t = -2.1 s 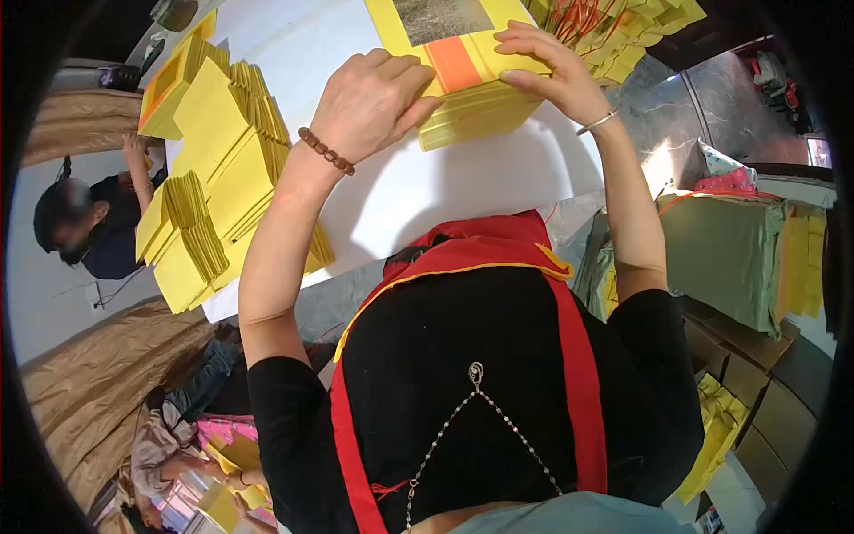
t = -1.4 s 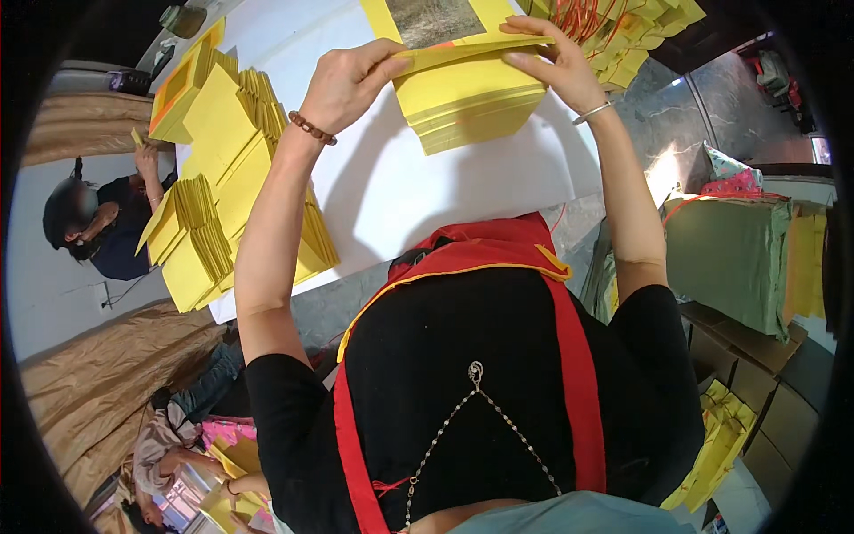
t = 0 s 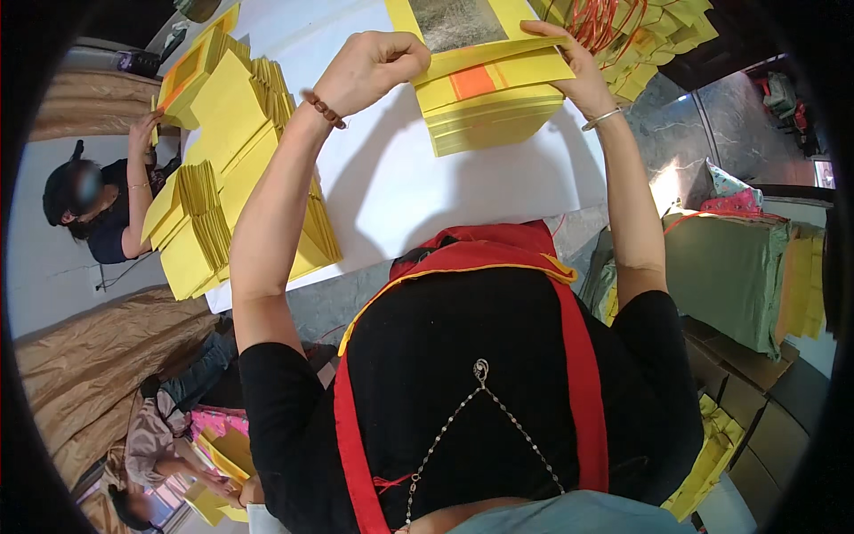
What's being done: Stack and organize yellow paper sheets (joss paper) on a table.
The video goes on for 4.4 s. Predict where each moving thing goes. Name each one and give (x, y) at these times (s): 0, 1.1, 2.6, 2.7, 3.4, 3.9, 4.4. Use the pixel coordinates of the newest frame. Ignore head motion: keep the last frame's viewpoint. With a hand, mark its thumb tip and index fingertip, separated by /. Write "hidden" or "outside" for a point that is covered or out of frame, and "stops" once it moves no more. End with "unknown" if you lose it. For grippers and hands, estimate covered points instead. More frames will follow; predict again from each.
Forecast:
bunch of yellow joss paper sheets: (478, 48) (496, 36) (401, 202) (402, 202) (402, 202) (407, 194) (394, 192)
left hand: (418, 61)/(417, 68) (421, 51)/(429, 35) (378, 233)/(375, 238) (377, 232)/(375, 238) (379, 230)/(367, 227) (414, 205)/(396, 181) (414, 210)/(398, 185)
right hand: (532, 68)/(525, 26) (537, 47)/(530, 38) (438, 195)/(451, 190) (438, 194)/(451, 190) (440, 192)/(439, 174) (439, 194)/(440, 180) (411, 225)/(397, 192)

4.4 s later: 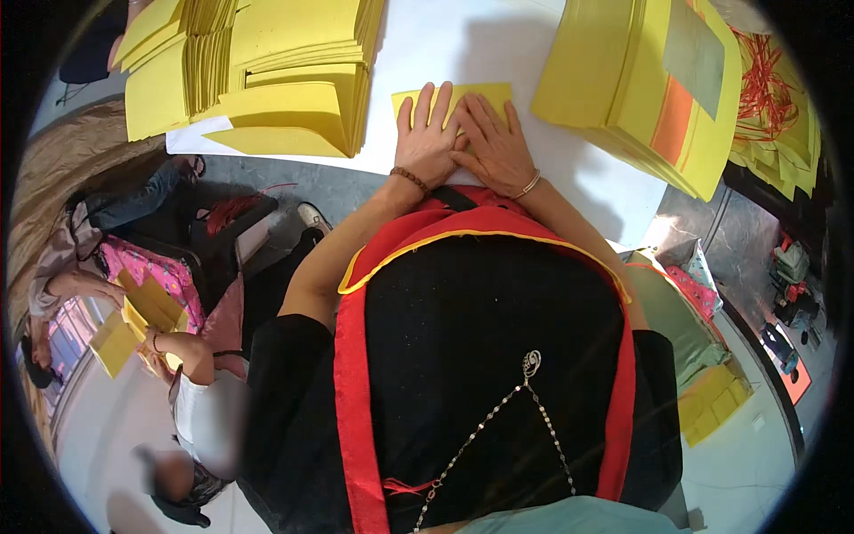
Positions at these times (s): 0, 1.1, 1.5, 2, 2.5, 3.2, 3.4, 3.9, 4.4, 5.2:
bunch of yellow joss paper sheets: (454, 107) (444, 122) (452, 138) (432, 142) (215, 313) (200, 251) (257, 159) (288, 133) (297, 133) (284, 137)
folded yellow joss paper: (278, 128) (278, 128) (278, 128) (278, 128) (278, 128) (303, 109) hidden hidden hidden hidden
left hand: (462, 136)/(461, 102) (444, 159)/(459, 128) (442, 153)/(448, 126) (442, 171)/(407, 128) (228, 251)/(209, 224) (208, 219)/(194, 197) (241, 137)/(233, 114) (274, 97)/(252, 81) (279, 97)/(262, 92) (274, 113)/(256, 118)
right hand: (454, 153)/(460, 111) (466, 139)/(462, 99) (519, 138)/(530, 120) (493, 146)/(486, 135) (365, 226)/(330, 198) (324, 112)/(337, 81) (344, 93)/(345, 63) (355, 83)/(348, 65) (341, 103)/(362, 72) (341, 124)/(370, 65)

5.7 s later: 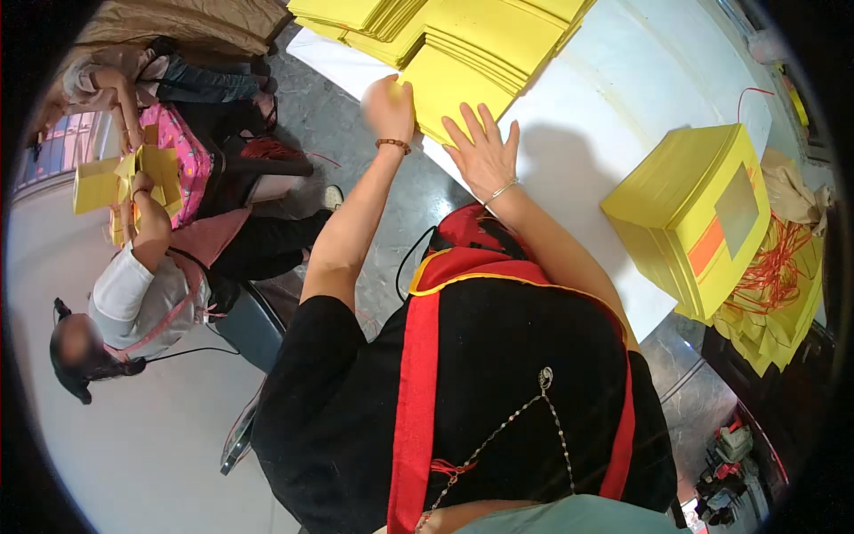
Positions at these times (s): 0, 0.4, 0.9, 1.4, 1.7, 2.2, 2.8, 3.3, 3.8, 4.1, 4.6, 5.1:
bunch of yellow joss paper sheets: (451, 92) (488, 97) stops
left hand: (404, 87)/(391, 79) (414, 91)/(402, 75) (441, 93)/(440, 70) (433, 96)/(436, 73) (435, 92)/(437, 72) (647, 181)/(669, 173) (672, 234)/(701, 223) (685, 230)/(702, 219) (686, 233)/(699, 217) (679, 213)/(700, 224) (671, 225)/(699, 229) (704, 228)/(701, 214)
right hand: (449, 150)/(446, 120) (446, 154)/(439, 126) (449, 158)/(440, 132) (449, 170)/(436, 142) (571, 223)/(577, 176) (686, 271)/(709, 254) (689, 276)/(741, 277) (688, 282)/(732, 272) (709, 279)/(732, 268) (704, 293)/(725, 276) (700, 297)/(721, 277) (700, 289)/(731, 278)

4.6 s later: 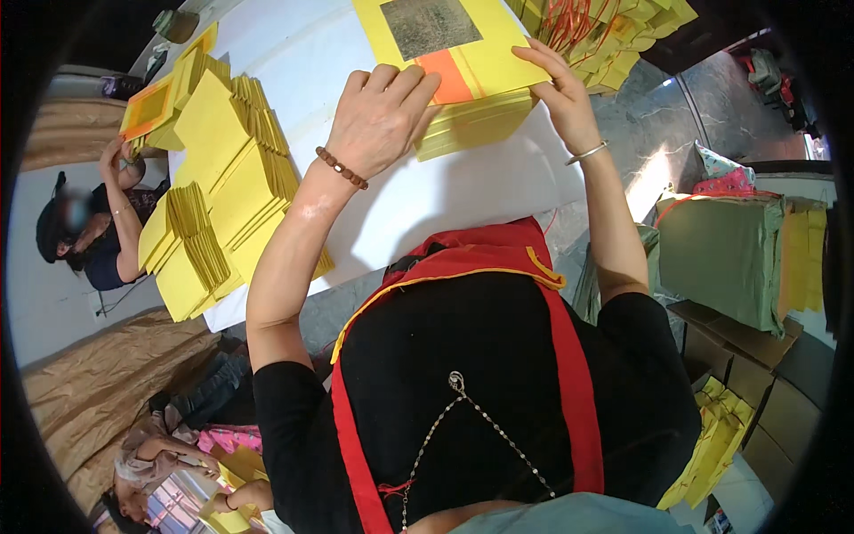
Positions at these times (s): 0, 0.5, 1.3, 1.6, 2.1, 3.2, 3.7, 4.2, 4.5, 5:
left hand: (425, 111)/(434, 78) (423, 78)/(416, 74) (399, 60)/(404, 60) (396, 72)/(426, 52) (419, 70)/(420, 70) (421, 72)/(418, 76) (423, 70)/(423, 74) (409, 60)/(414, 55) (411, 57)/(411, 58) (403, 72)/(443, 58)
right hand: (532, 85)/(516, 50) (510, 87)/(523, 36) (506, 86)/(521, 38) (504, 53)/(513, 36) (502, 31)/(519, 14) (554, 37)/(537, 25) (560, 34)/(534, 26) (525, 47)/(530, 29) (529, 56)/(527, 30) (523, 68)/(518, 34)

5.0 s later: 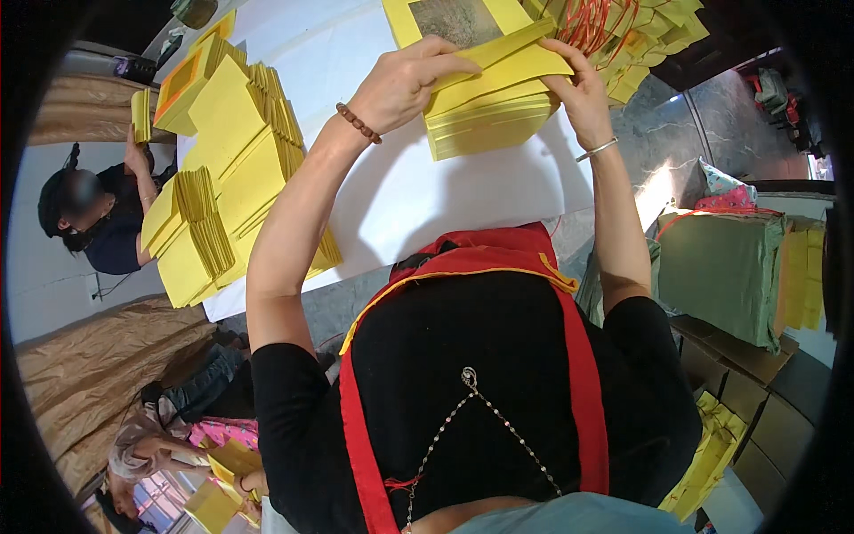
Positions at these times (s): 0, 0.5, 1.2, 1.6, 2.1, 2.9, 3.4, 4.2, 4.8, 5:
bunch of yellow joss paper sheets: (480, 45) (484, 47) (487, 47) (495, 49) (469, 39) (370, 203) (408, 209) (402, 203) stops
left hand: (432, 70)/(472, 60) (471, 100)/(474, 70) (452, 75)/(458, 66) (455, 75)/(461, 66) (427, 79)/(431, 45) (346, 243)/(340, 219) (398, 264)/(399, 240) (375, 232)/(369, 227) (374, 231)/(348, 216) (373, 232)/(348, 215)
right hand: (545, 75)/(542, 43) (545, 76)/(542, 45) (561, 65)/(562, 28) (526, 43)/(524, 13) (527, 62)/(527, 24) (417, 213)/(414, 199) (456, 218)/(445, 209) (438, 196)/(439, 190) (439, 202)/(433, 184) (438, 202)/(434, 184)

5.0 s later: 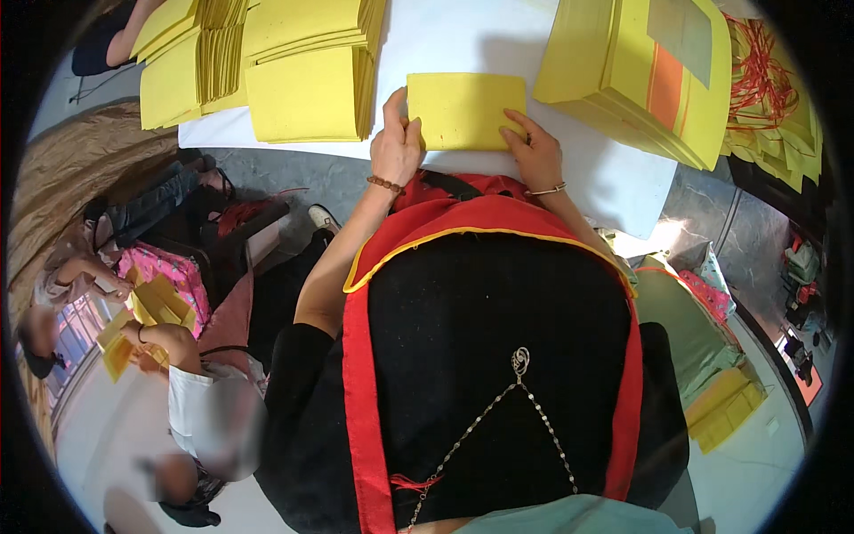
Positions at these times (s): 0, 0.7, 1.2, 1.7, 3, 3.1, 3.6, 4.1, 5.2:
bunch of yellow joss paper sheets: (466, 111) (466, 110) (467, 98) (466, 95) (474, 100) (474, 97) (465, 106) (469, 101) (325, 84)
left hand: (418, 122)/(400, 90) (417, 120)/(412, 99) (489, 144)/(492, 109) (496, 146)/(499, 106) (467, 108)/(453, 78) (461, 107)/(435, 77) (441, 109)/(415, 95) (452, 104)/(427, 86) (271, 91)/(260, 84)
right hand: (504, 131)/(509, 111) (504, 126)/(508, 110) (503, 123)/(509, 109) (503, 134)/(509, 111) (460, 151)/(465, 100) (459, 151)/(465, 100) (455, 147)/(464, 95) (462, 145)/(474, 90) (357, 76)/(355, 53)

